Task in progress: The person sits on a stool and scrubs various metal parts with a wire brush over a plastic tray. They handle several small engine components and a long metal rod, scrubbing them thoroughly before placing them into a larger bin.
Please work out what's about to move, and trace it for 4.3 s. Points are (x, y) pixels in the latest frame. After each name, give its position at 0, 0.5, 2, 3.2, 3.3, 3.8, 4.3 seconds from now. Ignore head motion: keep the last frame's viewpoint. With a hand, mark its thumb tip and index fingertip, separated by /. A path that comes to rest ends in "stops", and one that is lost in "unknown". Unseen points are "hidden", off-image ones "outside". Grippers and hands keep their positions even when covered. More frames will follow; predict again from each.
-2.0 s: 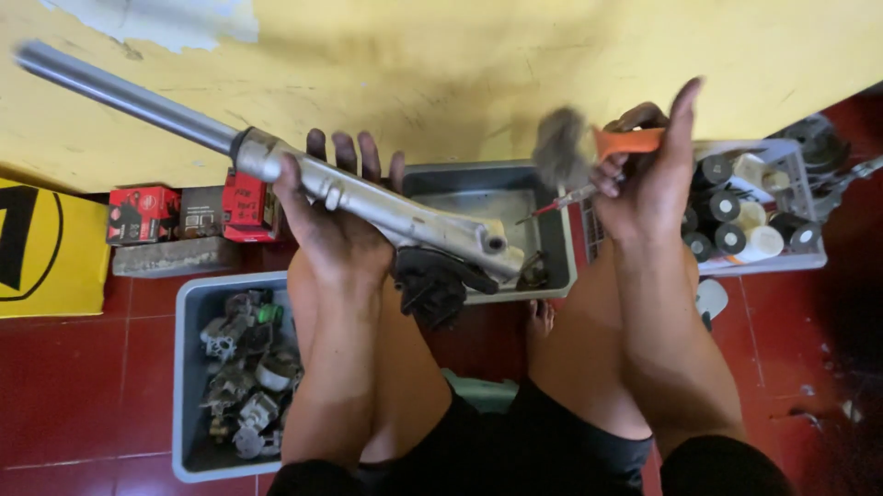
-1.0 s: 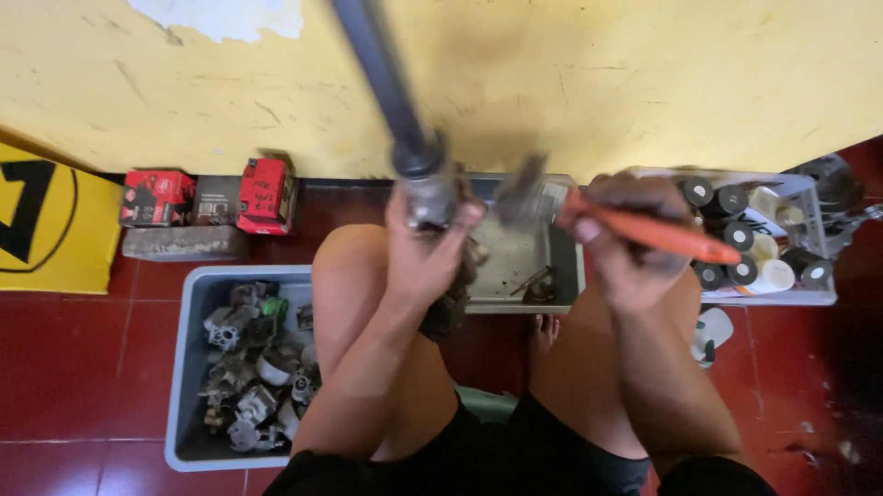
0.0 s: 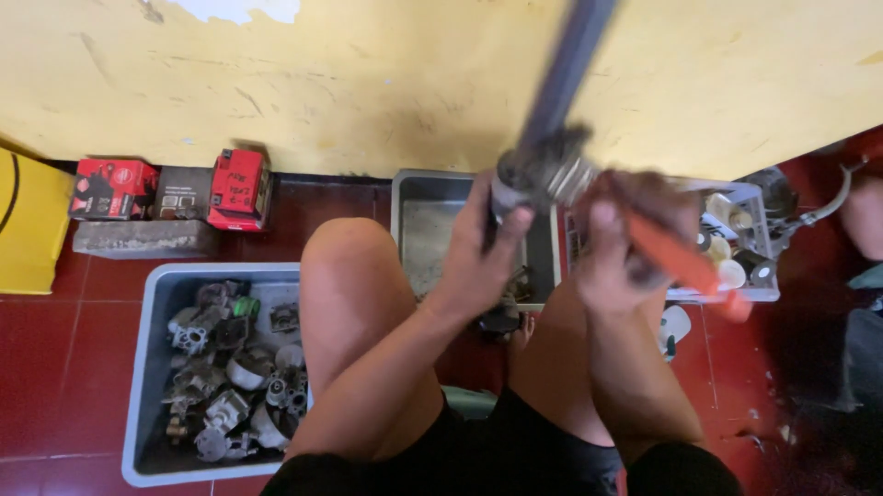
silver motorcycle fork leg with black caliper: (517, 186) (529, 192) (509, 262) (510, 246) (493, 233) (424, 223) (455, 216)
orange-handled brush: (637, 227) (671, 216) (777, 260) (784, 272) (835, 245) (484, 232) (491, 245)
small red screwdriver: hidden hidden (592, 268) (586, 248) (619, 240) hidden hidden
left hand: (520, 207)/(516, 167) (541, 218)/(526, 191) (546, 249)/(531, 254) (538, 233)/(527, 243) (516, 210)/(508, 232) (374, 161)/(374, 180) (453, 211)/(443, 216)
right hand: (599, 211)/(613, 204) (639, 175)/(648, 163) (808, 256)/(793, 209) (740, 254)/(710, 231) (837, 227)/(803, 196) (461, 263)/(466, 215) (461, 273)/(464, 236)

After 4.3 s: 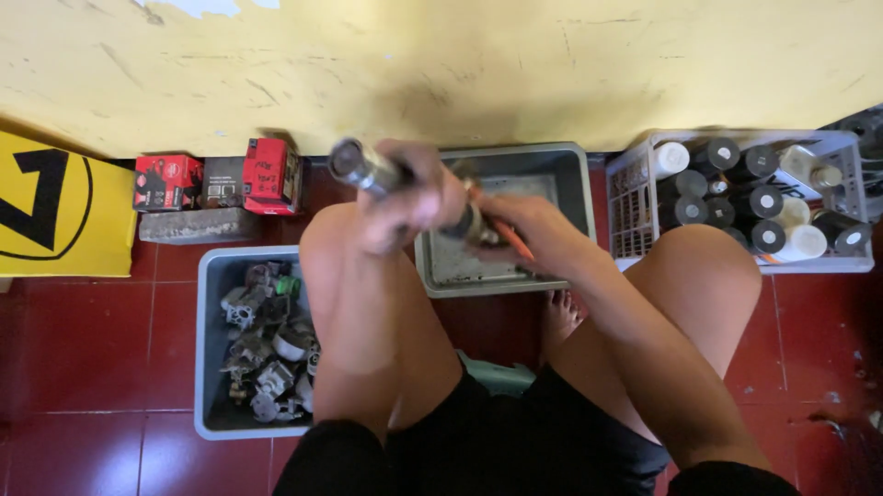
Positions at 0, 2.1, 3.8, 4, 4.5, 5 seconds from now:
silver motorcycle fork leg with black caliper: (435, 204) (543, 188) (488, 220) (501, 232) (473, 185) (479, 164)
orange-handled brush: (497, 225) hidden (545, 88) (617, 90) (726, 97) (476, 202)
left hand: (429, 199)/(424, 203) (545, 220)/(525, 205) (512, 243)/(501, 225) (520, 256)/(515, 221) (505, 195)/(491, 181) (507, 173)/(482, 155)

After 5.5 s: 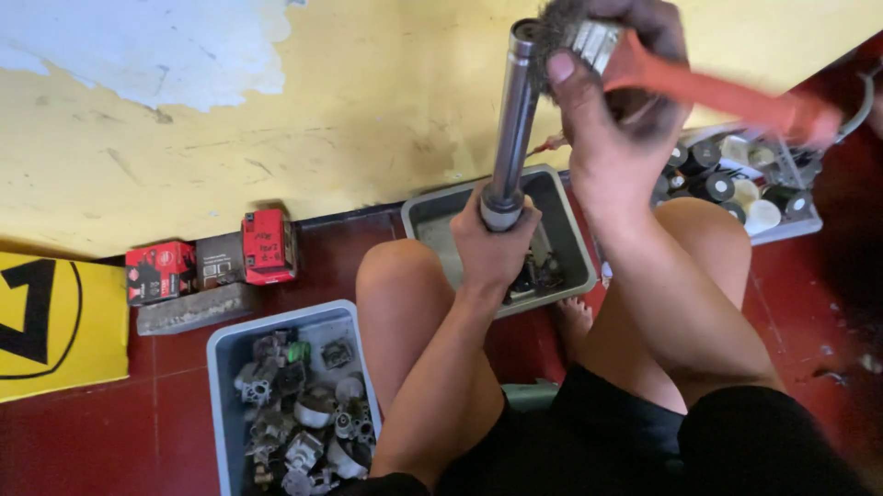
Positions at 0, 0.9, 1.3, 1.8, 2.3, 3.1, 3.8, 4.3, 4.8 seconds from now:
silver motorcycle fork leg with black caliper: (502, 204) (578, 150) (615, 206) (574, 180) (556, 178) (536, 168) (510, 199) stops
orange-handled brush: (669, 79) (673, 100) (774, 79) (668, 106) (621, 112) (632, 110) (623, 151) (618, 155) (606, 158)
small red screwdriver: (552, 143) hidden hidden hidden hidden hidden hidden (595, 215) (589, 224)
left hand: (529, 207)/(514, 196) (585, 172)/(555, 160) (611, 234)/(609, 199) (587, 198)/(559, 176) (555, 194)/(542, 177) (477, 226)/(479, 235) (452, 236)/(431, 251) (444, 227)/(423, 242) (451, 233)/(424, 246)
right hand: (560, 66)/(595, 22) (588, 96)/(630, 62) (674, 163)/(677, 133) (596, 119)/(620, 113) (577, 113)/(592, 117) (600, 101)/(637, 108) (586, 163)/(595, 165) (581, 165)/(585, 164) (570, 171)/(575, 169)

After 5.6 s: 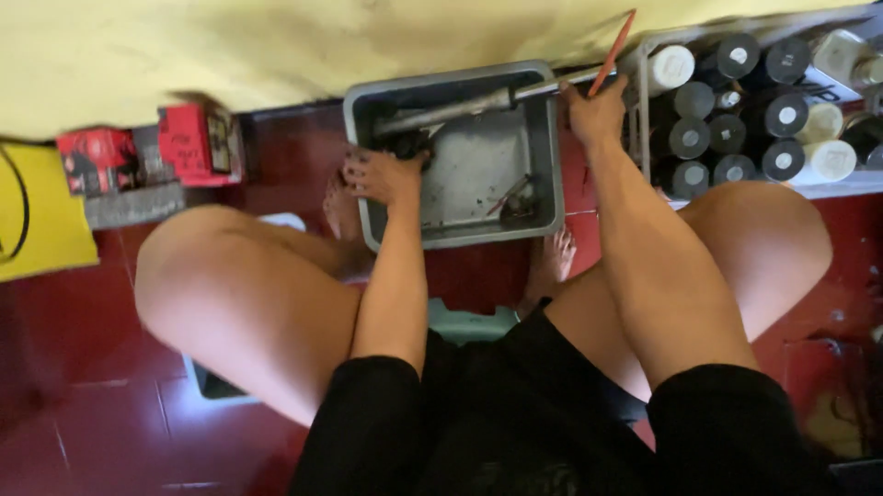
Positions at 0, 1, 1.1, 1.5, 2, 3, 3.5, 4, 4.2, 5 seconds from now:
silver motorcycle fork leg with black caliper: (490, 102) hidden hidden hidden hidden (498, 118) stops
orange-handled brush: (608, 62) (384, 120) (357, 105) (235, 109) (556, 128) (525, 176) (741, 70) (544, 220) (546, 214) (482, 265)
grey metal carburetor body: (205, 357) (205, 357) (205, 357) (199, 188) outside (422, 149) (381, 176) (391, 207) (387, 214) (352, 182)
left hand: (428, 157)/(342, 155) (186, 232)/(185, 229) (254, 223)/(224, 216) (230, 165)/(217, 153) outside/(10, 281) (370, 115)/(372, 101) (362, 115)/(424, 85) (409, 173)/(439, 152) (404, 175)/(433, 157) (377, 158)/(391, 138)
right hand: (562, 91)/(604, 86) (330, 123)/(409, 138) (319, 103)/(342, 93) (251, 145)/(288, 133) (457, 119)/(402, 3) (467, 213)/(479, 186) (587, 101)/(637, 61) (476, 206)/(493, 192) (464, 226)/(474, 212) (441, 224)/(460, 230)

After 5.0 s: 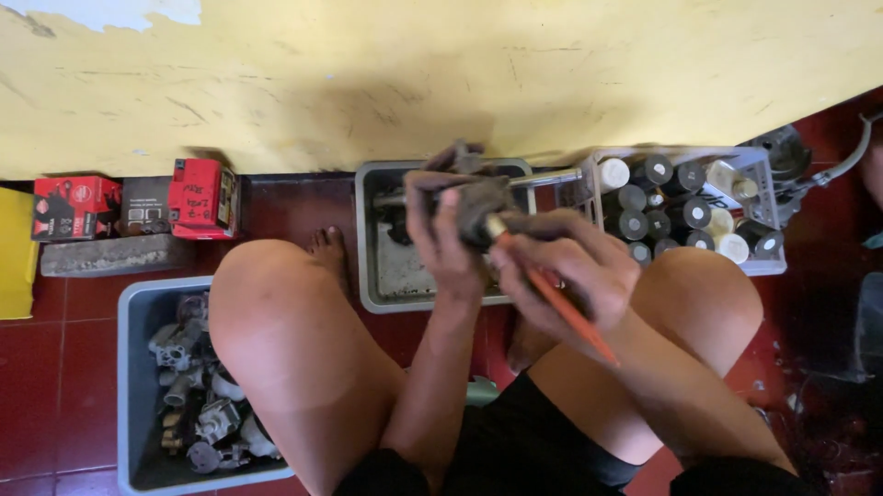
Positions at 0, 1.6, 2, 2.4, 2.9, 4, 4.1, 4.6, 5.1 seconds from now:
orange-handled brush: (538, 282) (601, 279) (603, 230) (702, 186) (744, 180) (651, 246) (579, 276) (370, 254) (366, 241)
grey metal carburetor body: (472, 197) (479, 204) (479, 199) (488, 192) (476, 182) (510, 210) (495, 203) (457, 205) (489, 217)
left hand: (454, 195)/(461, 184) (459, 203)/(468, 154) (453, 189)/(466, 145) (544, 217)/(479, 161) (521, 208)/(458, 146) (504, 242)/(498, 204) (477, 229)/(484, 195) (416, 205)/(428, 167) (382, 204)/(427, 173)
right hand: (502, 250)/(522, 253) (545, 251)/(563, 231) (560, 185)/(574, 175) (678, 177)/(682, 158) (702, 141)/(727, 138) (593, 198)/(603, 185) (568, 222)/(570, 209) (581, 235)/(600, 230) (593, 289)/(595, 281)

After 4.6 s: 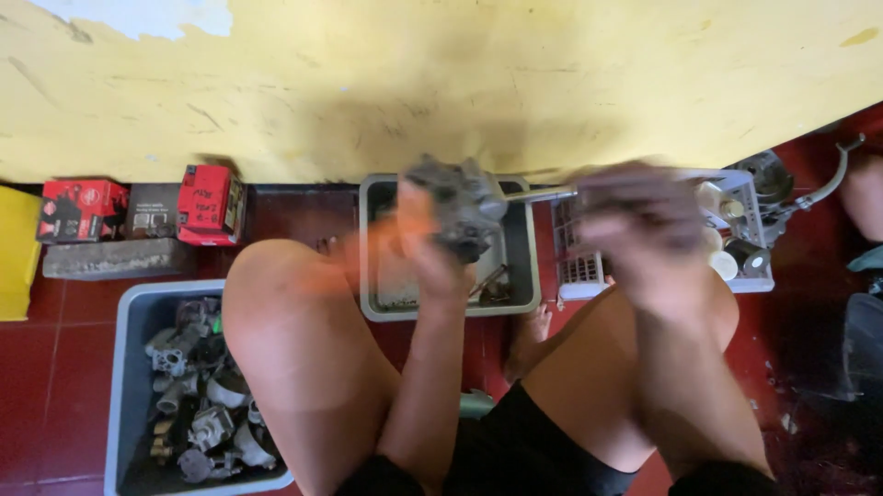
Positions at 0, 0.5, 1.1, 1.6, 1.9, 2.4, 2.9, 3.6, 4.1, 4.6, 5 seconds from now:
orange-handled brush: (375, 248) (371, 236) (357, 236) (373, 267) (380, 275) (350, 253) (458, 301) (432, 288) (442, 287) (442, 270) (719, 188)
small red screwdriver: hidden (563, 262) (549, 272) (551, 245) (537, 243) (523, 264) (533, 269) (519, 256) (518, 257) (600, 224) hidden
grey metal carburetor body: (459, 204) (490, 217) (472, 210) (471, 210) (468, 208) (461, 207) (472, 223) (455, 212) (461, 211) (454, 200) (476, 203)
left hand: (422, 201)/(432, 167) (388, 201)/(431, 174) (407, 205)/(437, 172) (424, 220)/(420, 186) (422, 232)/(426, 201) (394, 219)/(397, 176) (440, 229)/(452, 194) (410, 196)/(431, 189) (426, 202)/(429, 181) (427, 202)/(426, 187) (439, 193)/(454, 178)
right hand: (580, 223)/(597, 219) (591, 273)/(592, 266) (542, 271)/(543, 259) (553, 249)/(557, 235) (538, 249)/(545, 244) (510, 270)/(521, 252) (515, 261)/(517, 251) (500, 253)/(502, 245) (499, 249)/(497, 242) (577, 252)/(593, 196) (649, 182)/(669, 182)

